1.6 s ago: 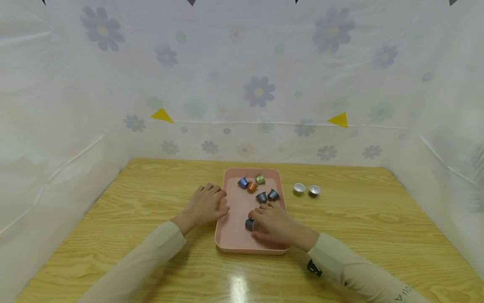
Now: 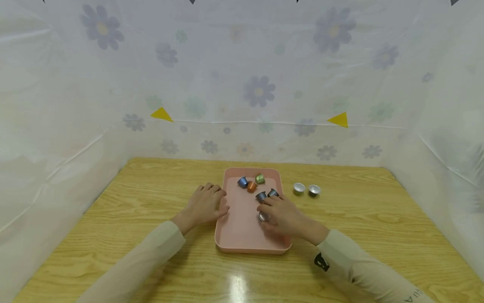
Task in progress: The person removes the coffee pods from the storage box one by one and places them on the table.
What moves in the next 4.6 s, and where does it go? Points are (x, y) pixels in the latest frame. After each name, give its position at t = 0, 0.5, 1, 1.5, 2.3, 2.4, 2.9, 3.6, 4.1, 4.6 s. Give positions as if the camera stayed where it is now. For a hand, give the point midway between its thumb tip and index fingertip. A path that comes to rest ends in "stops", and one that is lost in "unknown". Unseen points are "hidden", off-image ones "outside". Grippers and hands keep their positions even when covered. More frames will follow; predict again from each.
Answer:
black coffee pod: (262, 216) (272, 208) (282, 200) (293, 196) (311, 198) (313, 198) (323, 198) (331, 195) stops
right hand: (262, 218) (272, 210) (281, 201) (292, 198) (309, 199) (311, 199) (321, 201) (330, 195) (331, 191) (330, 191)

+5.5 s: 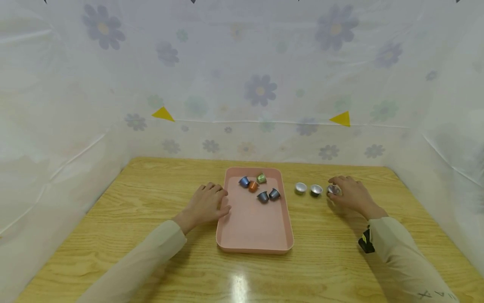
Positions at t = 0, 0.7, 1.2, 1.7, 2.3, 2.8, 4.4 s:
right hand: (331, 189) (324, 189) (311, 193) (298, 194) (284, 193) (277, 193) (275, 195)

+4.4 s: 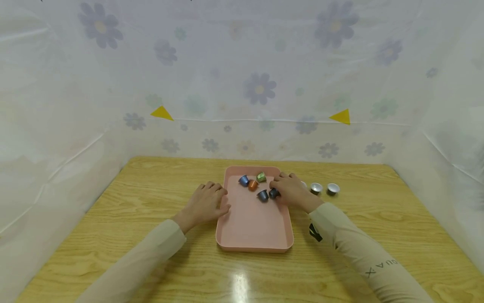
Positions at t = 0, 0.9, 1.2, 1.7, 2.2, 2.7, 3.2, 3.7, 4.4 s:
black coffee pod: (275, 193) (273, 192) (273, 192) (272, 191) (278, 189) (288, 189) (298, 193) (303, 197) (303, 198)
right hand: (275, 194) (274, 195) (274, 194) (273, 193) (277, 191) (288, 189) (298, 194) (302, 198) (302, 200)

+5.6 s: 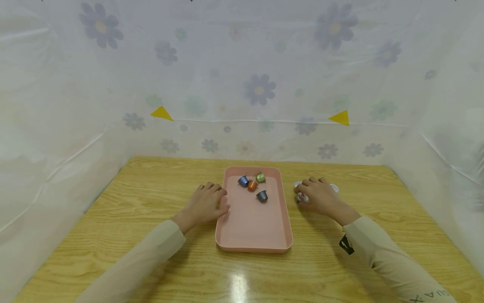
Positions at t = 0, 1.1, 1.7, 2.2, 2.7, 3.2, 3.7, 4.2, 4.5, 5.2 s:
right hand: (300, 198) (283, 191) (271, 194) (264, 195) (261, 197) (258, 198) (256, 199) (257, 199) stops

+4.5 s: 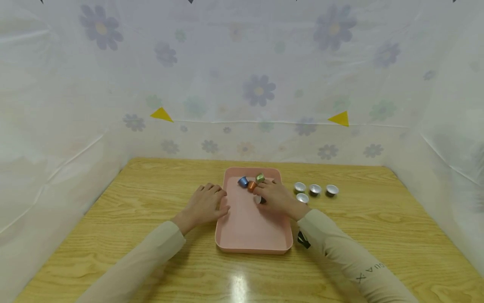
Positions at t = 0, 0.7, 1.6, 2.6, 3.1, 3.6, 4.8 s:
black coffee pod: (259, 199) (262, 199) (273, 195) (289, 192) (301, 191) (311, 194) (315, 201)
right hand: (257, 199) (260, 199) (272, 196) (287, 193) (300, 193) (310, 194) (315, 202)

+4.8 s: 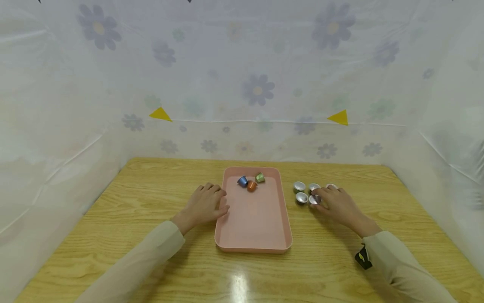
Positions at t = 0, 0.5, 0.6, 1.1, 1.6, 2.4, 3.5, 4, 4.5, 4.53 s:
right hand: (314, 201) (316, 202) (316, 202) (318, 202) (318, 202) (317, 199) (298, 191) (283, 188) (270, 186) (270, 187)

